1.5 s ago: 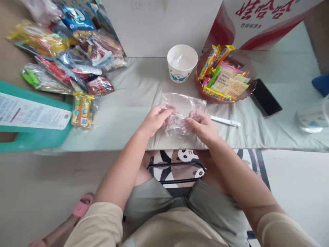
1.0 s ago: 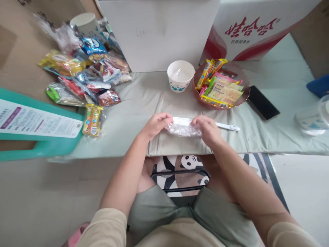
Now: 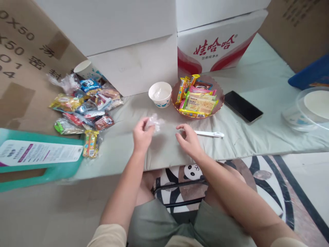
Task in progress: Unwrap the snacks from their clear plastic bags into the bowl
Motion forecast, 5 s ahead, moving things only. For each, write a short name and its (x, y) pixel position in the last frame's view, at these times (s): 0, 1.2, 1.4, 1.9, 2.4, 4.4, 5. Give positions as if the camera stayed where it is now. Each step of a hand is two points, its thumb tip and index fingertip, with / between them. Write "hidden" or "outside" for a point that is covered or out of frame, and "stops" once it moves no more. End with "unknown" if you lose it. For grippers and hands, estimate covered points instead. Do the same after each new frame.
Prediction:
dark red snack in clear wrap: (104, 123) (106, 122) (101, 123) (82, 125) (81, 122) (118, 129) (118, 129)
left hand: (156, 123)/(153, 121) (112, 125)/(108, 116) (113, 121)/(114, 120) (95, 124)/(92, 117) (91, 122)/(90, 113) (161, 140)/(156, 128) (161, 131)/(153, 122)
right hand: (176, 134)/(175, 130) (166, 143)/(166, 144) (162, 145)/(163, 146) (165, 146)/(166, 147) (166, 145)/(167, 146) (172, 139)/(172, 133) (179, 135)/(177, 129)

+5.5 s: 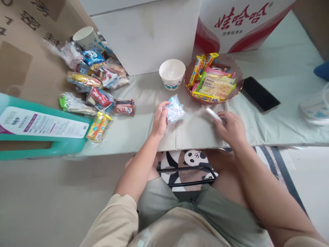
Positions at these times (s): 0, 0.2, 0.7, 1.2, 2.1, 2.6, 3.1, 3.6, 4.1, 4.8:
clear plastic wrap: (175, 110) (176, 109) (174, 110) (159, 104) (166, 120) (168, 122) (173, 119) (172, 117) (174, 120) (178, 128)
light blue snack packet: (174, 110) (175, 109) (172, 108) (159, 104) (175, 124) (172, 123) (167, 120) (168, 116) (166, 122) (167, 125)
red and white snack packet: hidden hidden hidden hidden (176, 135) (175, 133) (178, 122) (178, 122) (178, 124) (178, 125)
white utility knife: (215, 115) (197, 116) (183, 119) (194, 119) (214, 118) stops
left hand: (170, 108)/(170, 104) (177, 113)/(171, 104) (175, 114)/(165, 104) (157, 105)/(148, 102) (159, 113)/(157, 114) (149, 113)/(149, 115) (149, 117)/(145, 107) (154, 116)/(154, 115) (154, 123)/(155, 118) (155, 132)/(158, 132)
right hand: (214, 120)/(214, 118) (197, 120)/(197, 121) (182, 123)/(181, 128) (195, 123)/(194, 125) (186, 121)/(179, 117) (197, 118)/(192, 122) (193, 127)/(192, 117) (185, 118)/(182, 116) (197, 128)/(193, 130) (193, 143)/(189, 146)

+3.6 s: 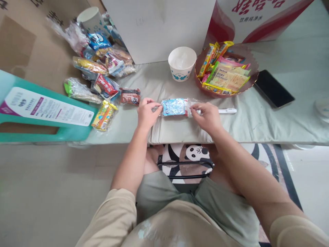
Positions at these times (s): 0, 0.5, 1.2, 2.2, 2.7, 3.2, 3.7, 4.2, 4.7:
clear plastic wrap: (179, 108) (182, 112) (185, 119) (175, 127) (169, 130) (171, 132) (173, 125) (169, 123) (169, 116)
light blue snack packet: (174, 107) (174, 113) (175, 116) (170, 118) (169, 119) (167, 122) (169, 128) stops
red and white snack packet: (185, 114) (186, 115) (186, 115) (183, 115) (180, 113) (180, 115) (176, 115) (178, 114) (182, 112)
left hand: (160, 107)/(160, 106) (160, 113)/(161, 109) (162, 122)/(165, 123) (157, 126)/(155, 112) (156, 121)/(145, 107) (159, 123)/(155, 127) (162, 117)/(158, 117) (158, 111)/(157, 114) (151, 106)/(156, 111)
right hand: (193, 110)/(190, 108) (205, 120)/(202, 122) (200, 136)/(196, 138) (192, 126)/(188, 118) (186, 115)/(182, 108) (179, 123)/(174, 109) (174, 125)/(179, 109) (173, 124)/(180, 110) (180, 120)/(183, 109)

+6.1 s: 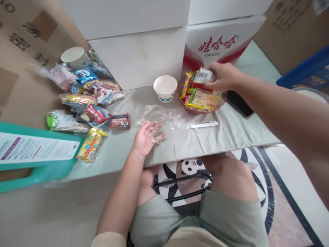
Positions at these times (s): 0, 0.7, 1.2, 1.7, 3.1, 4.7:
clear plastic wrap: (162, 121) (165, 120) (168, 123) (166, 131) (167, 143) (169, 141)
light blue snack packet: (204, 93) (200, 85) hidden hidden hidden hidden
red and white snack packet: (204, 78) (214, 64) (207, 83) stops
right hand: (203, 84)/(209, 70) (211, 68)/(220, 68) (212, 79)/(214, 72) (184, 142)/(181, 142) (192, 136)/(191, 136) (204, 150)/(202, 131)

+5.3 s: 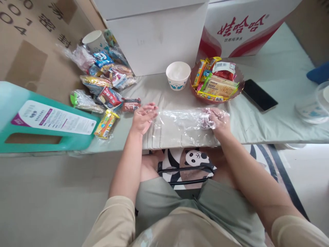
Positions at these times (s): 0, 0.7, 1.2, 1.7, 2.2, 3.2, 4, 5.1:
clear plastic wrap: (184, 126) (186, 123) (184, 126) (189, 124) (193, 122) (192, 132) (189, 121) (186, 123)
left hand: (158, 114)/(152, 110) (157, 112)/(156, 112) (154, 107)/(156, 114) (164, 117)/(152, 98) (168, 118)/(165, 114) (169, 112)/(180, 119) (187, 118)/(186, 115) (180, 118)/(174, 106)
right hand: (207, 111)/(204, 112) (212, 114)/(212, 114) (219, 114)/(212, 109) (211, 118)/(226, 98) (216, 123)/(227, 101) (192, 123)/(196, 125) (195, 122)/(196, 116) (195, 120)/(202, 103)

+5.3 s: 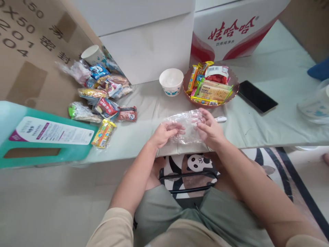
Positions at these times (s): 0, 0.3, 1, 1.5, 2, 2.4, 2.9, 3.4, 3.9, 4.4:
clear plastic wrap: (186, 127) (184, 131) (181, 120) (188, 121) (167, 61) hidden hidden hidden hidden hidden
white utility knife: (220, 119) (220, 119) (220, 119) (220, 119) (220, 119) (220, 119) (220, 119) (220, 119) (202, 115) (177, 121)
dark red snack in clear wrap: (127, 114) (127, 114) (127, 114) (127, 114) (127, 114) (127, 114) (127, 114) (142, 111) (163, 111) (173, 116)
left hand: (181, 130)/(180, 126) (179, 132)/(179, 127) (170, 121)/(163, 110) (188, 125)/(188, 122) (165, 72)/(165, 71) (178, 86)/(179, 82) (140, 106)/(131, 97) (139, 115)/(137, 105) (165, 115)/(153, 104) (176, 125)/(167, 110)
right hand: (193, 124)/(195, 112) (191, 128)/(192, 128) (192, 123)/(198, 123) (190, 128)/(191, 121) (195, 120)/(193, 125) (193, 118)/(192, 123) (185, 127)/(186, 132) (189, 126)/(189, 126) (203, 123)/(204, 121) (180, 126)/(181, 133)

